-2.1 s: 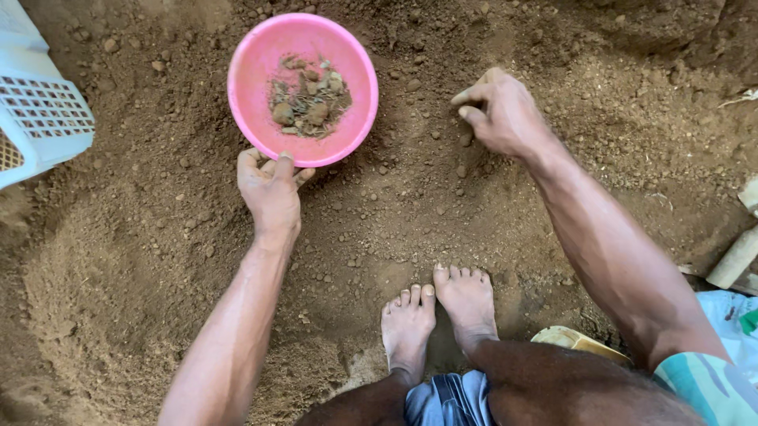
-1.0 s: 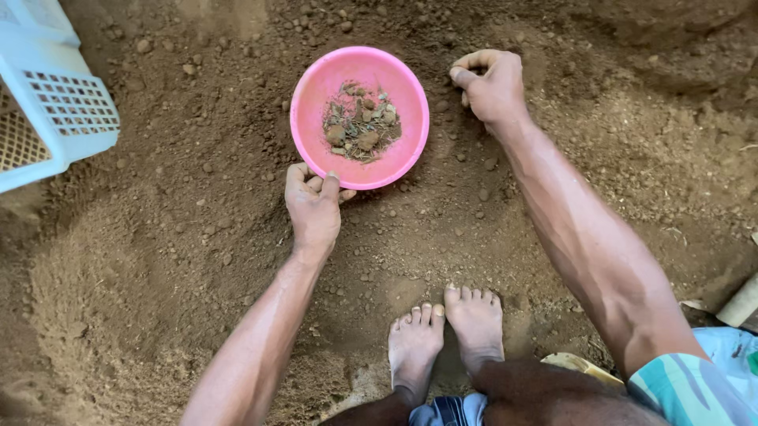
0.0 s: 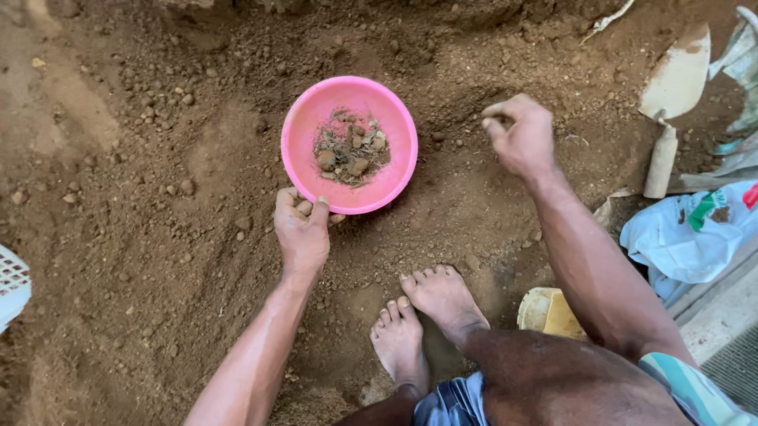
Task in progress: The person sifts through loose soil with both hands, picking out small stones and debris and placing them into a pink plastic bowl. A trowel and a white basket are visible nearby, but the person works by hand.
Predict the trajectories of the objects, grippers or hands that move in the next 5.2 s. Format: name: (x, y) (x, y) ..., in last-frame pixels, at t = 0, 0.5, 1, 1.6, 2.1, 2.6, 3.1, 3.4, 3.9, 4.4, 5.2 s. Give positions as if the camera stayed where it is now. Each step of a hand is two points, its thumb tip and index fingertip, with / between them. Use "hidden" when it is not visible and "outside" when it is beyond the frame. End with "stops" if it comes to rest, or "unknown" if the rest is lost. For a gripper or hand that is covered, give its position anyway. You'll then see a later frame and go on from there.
pink plastic bowl: (349, 144) (374, 146) (389, 154) (398, 159) (404, 157) (404, 154) (400, 159) (401, 159) (396, 160) (393, 161) (424, 168)
left hand: (322, 197)/(313, 190) (343, 195)/(337, 190) (355, 200)/(349, 191) (363, 202)/(356, 196) (369, 201)/(362, 192) (372, 199)/(363, 192) (367, 202)/(361, 195) (368, 203)/(360, 196) (363, 204)/(355, 197) (359, 208)/(353, 201) (387, 204)/(381, 198)
right hand: (488, 121)/(484, 116) (476, 127)/(477, 126) (469, 132)/(469, 127) (486, 149)/(481, 141) (483, 155)/(481, 153) (515, 196)/(513, 190) (506, 199)/(504, 200) (498, 209)/(496, 207) (479, 221)/(477, 218) (463, 250)/(465, 240) (517, 152)/(519, 148)

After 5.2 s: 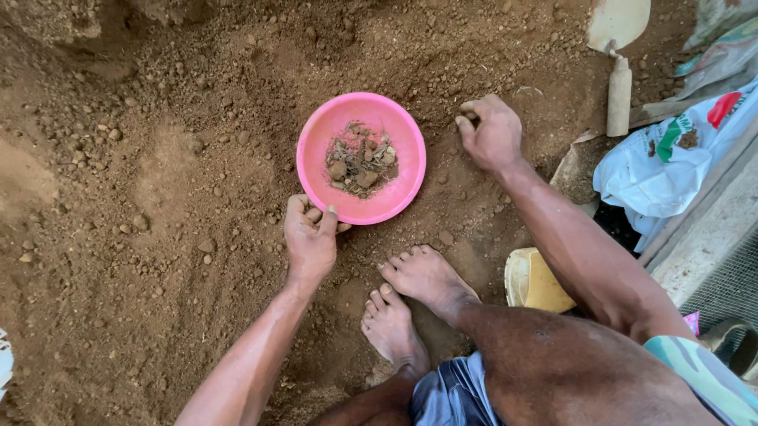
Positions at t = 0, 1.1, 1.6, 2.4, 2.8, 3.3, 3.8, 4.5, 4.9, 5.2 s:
pink plastic bowl: (361, 159) (369, 155) (370, 152) (372, 148) (373, 147) (367, 142) (250, 124) (258, 149) (261, 165) (220, 180)
left hand: (331, 205)/(324, 199) (337, 200)/(330, 195) (338, 196)/(331, 191) (340, 193)/(333, 186) (340, 194)/(334, 186) (335, 189)/(329, 183) (243, 188)/(229, 183) (248, 209)/(236, 205) (249, 225)/(238, 221) (218, 246)/(205, 239)
right hand: (462, 118)/(463, 113) (453, 67)/(453, 64) (422, 102)/(416, 98) (496, 67)/(494, 61) (514, 45)/(517, 42) (448, 55)/(449, 30) (470, 65)/(462, 68) (459, 104)/(455, 101) (378, 135)/(371, 121) (341, 246)/(332, 241)

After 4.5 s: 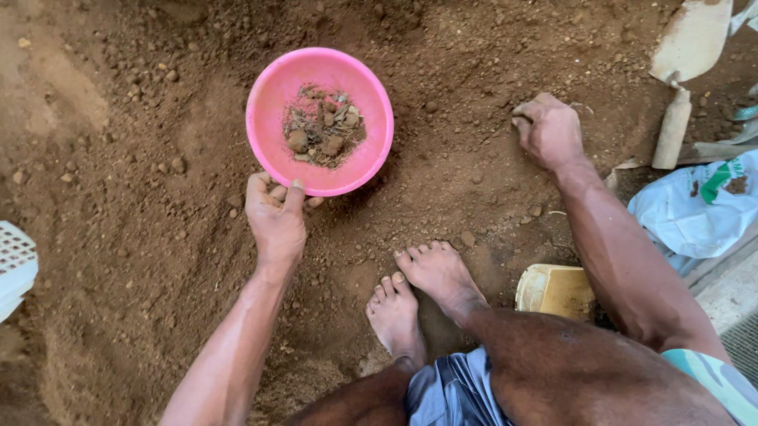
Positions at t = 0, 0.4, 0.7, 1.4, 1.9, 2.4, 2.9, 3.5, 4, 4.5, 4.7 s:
pink plastic bowl: (320, 122) (319, 138) (278, 144) (264, 165) (276, 167) (288, 165) (317, 153) (198, 157) (126, 178) (115, 177) (105, 188)
left hand: (297, 178)/(287, 172) (294, 194)/(285, 188) (262, 207)/(251, 199) (251, 223)/(242, 217) (261, 223)/(252, 218) (270, 221)/(262, 215) (289, 208)/(277, 200) (196, 222)/(182, 218) (145, 245)/(127, 245) (135, 244)/(120, 244) (127, 250)/(115, 251)
right hand: (519, 119)/(516, 115) (439, 132)/(435, 117) (377, 233)/(369, 227) (359, 248)/(358, 244) (360, 254)/(356, 249) (370, 267)/(360, 258) (440, 119)/(437, 99) (415, 51)/(424, 35) (442, 99)/(434, 79) (311, 33)/outside (302, 74)/(305, 62)

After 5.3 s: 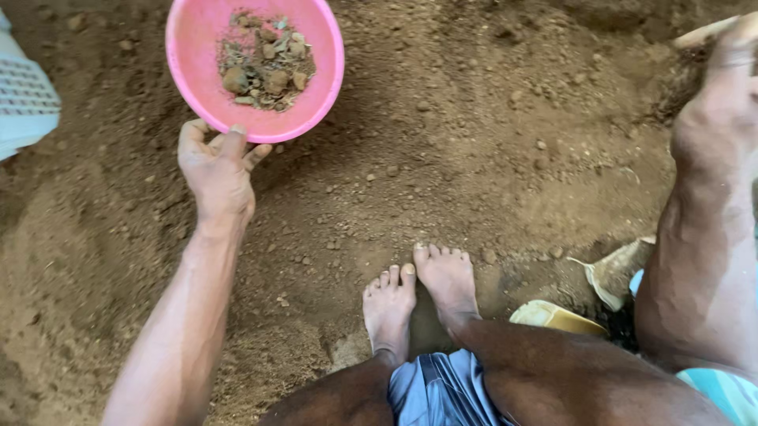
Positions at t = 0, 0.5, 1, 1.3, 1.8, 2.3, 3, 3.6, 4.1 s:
pink plastic bowl: (255, 53) (308, 66) (348, 78) (342, 83) (349, 84) (386, 89) (361, 88) (336, 87) (326, 93)
left hand: (238, 124)/(220, 118) (282, 128)/(266, 119) (312, 136)/(301, 125) (308, 142)/(296, 129) (312, 142)/(301, 130) (343, 141)/(333, 130) (323, 143)/(313, 132) (302, 146)/(291, 136) (293, 153)/(282, 144)
right hand: (733, 45)/(686, 62) outside (535, 172)/(542, 162) (555, 146)/(550, 139) (589, 148)/(583, 148) (580, 170)/(567, 160) (561, 126)/(561, 122) (538, 77)/(537, 75) (525, 115)/(519, 109)

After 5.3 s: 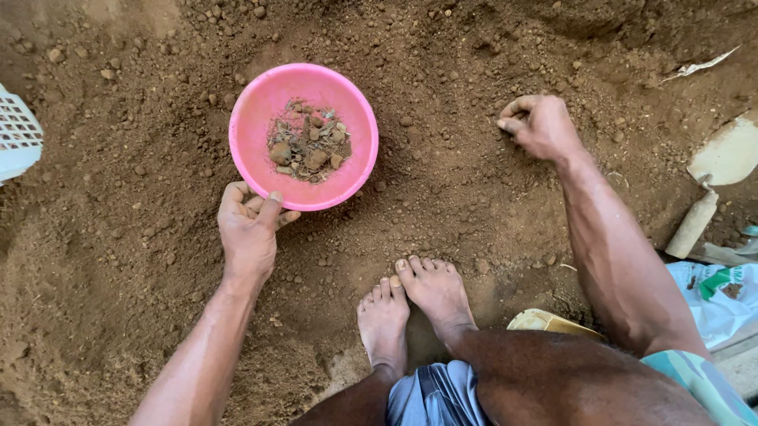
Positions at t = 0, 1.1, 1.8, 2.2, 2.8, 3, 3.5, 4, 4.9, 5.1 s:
pink plastic bowl: (303, 137) (308, 152) (356, 171) (353, 184) (322, 191) (322, 190) (324, 192) (321, 190) (332, 206) (332, 212)
left hand: (275, 191)/(265, 183) (280, 205)/(271, 196) (317, 216)/(312, 208) (314, 226)/(309, 215) (290, 238)/(286, 228) (293, 236)/(288, 229) (294, 238)/(288, 231) (295, 237)/(289, 229) (304, 250)/(300, 243) (307, 257)/(301, 248)
right hand: (502, 123)/(503, 122) (490, 118)/(487, 114) (498, 110)/(495, 106) (414, 126)/(404, 115) (371, 82)/(371, 77) (353, 133)/(344, 128) (310, 77)/(308, 75) (309, 118)/(300, 114) (239, 123)/(235, 123) (220, 112)/(220, 117)

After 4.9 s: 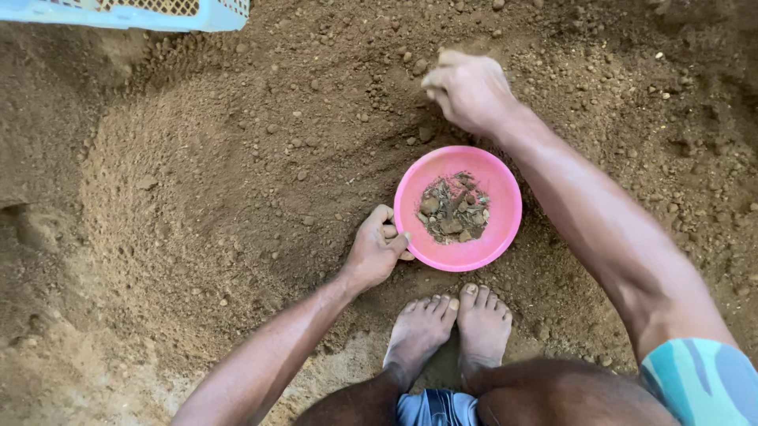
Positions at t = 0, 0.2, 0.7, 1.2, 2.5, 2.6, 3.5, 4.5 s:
pink plastic bowl: (457, 208) (454, 213) (449, 207) (449, 208) (448, 232) (448, 232) (444, 228) (421, 74)
left hand: (408, 232)/(406, 224) (405, 240)/(404, 229) (402, 241)/(400, 229) (403, 243)/(402, 230) (403, 262)/(402, 246) (403, 263)/(402, 246) (402, 258)/(400, 244) (377, 116)/(368, 107)
right hand: (429, 91)/(424, 88) (412, 69)/(408, 73) (395, 20)/(397, 25) (393, 29)/(395, 27) (355, 139)/(354, 140) (353, 137)/(350, 141) (350, 202)/(344, 192) (522, 57)/(526, 26)

